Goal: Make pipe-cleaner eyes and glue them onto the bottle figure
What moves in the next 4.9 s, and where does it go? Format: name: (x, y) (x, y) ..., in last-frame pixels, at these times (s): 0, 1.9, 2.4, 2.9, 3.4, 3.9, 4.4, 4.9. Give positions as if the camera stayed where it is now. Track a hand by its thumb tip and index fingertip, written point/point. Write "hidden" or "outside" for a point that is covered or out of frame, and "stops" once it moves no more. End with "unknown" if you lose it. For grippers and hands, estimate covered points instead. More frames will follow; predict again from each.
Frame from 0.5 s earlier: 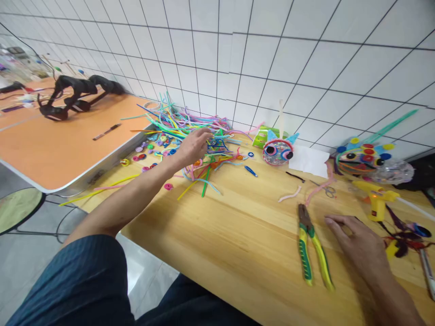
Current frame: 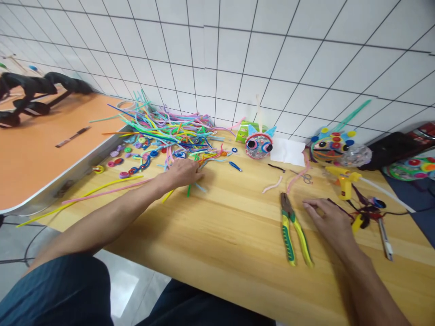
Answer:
tangled bunch of colorful pipe cleaners: (195, 124) (195, 124) (195, 124) (198, 123) (197, 110) (184, 100) (175, 94) (195, 125)
left hand: (201, 173)/(194, 175) (197, 131)/(198, 126) (192, 117)/(194, 126) (200, 127)/(205, 126) (193, 111)/(194, 114) (182, 93)/(181, 99) (173, 86)/(174, 94) unknown

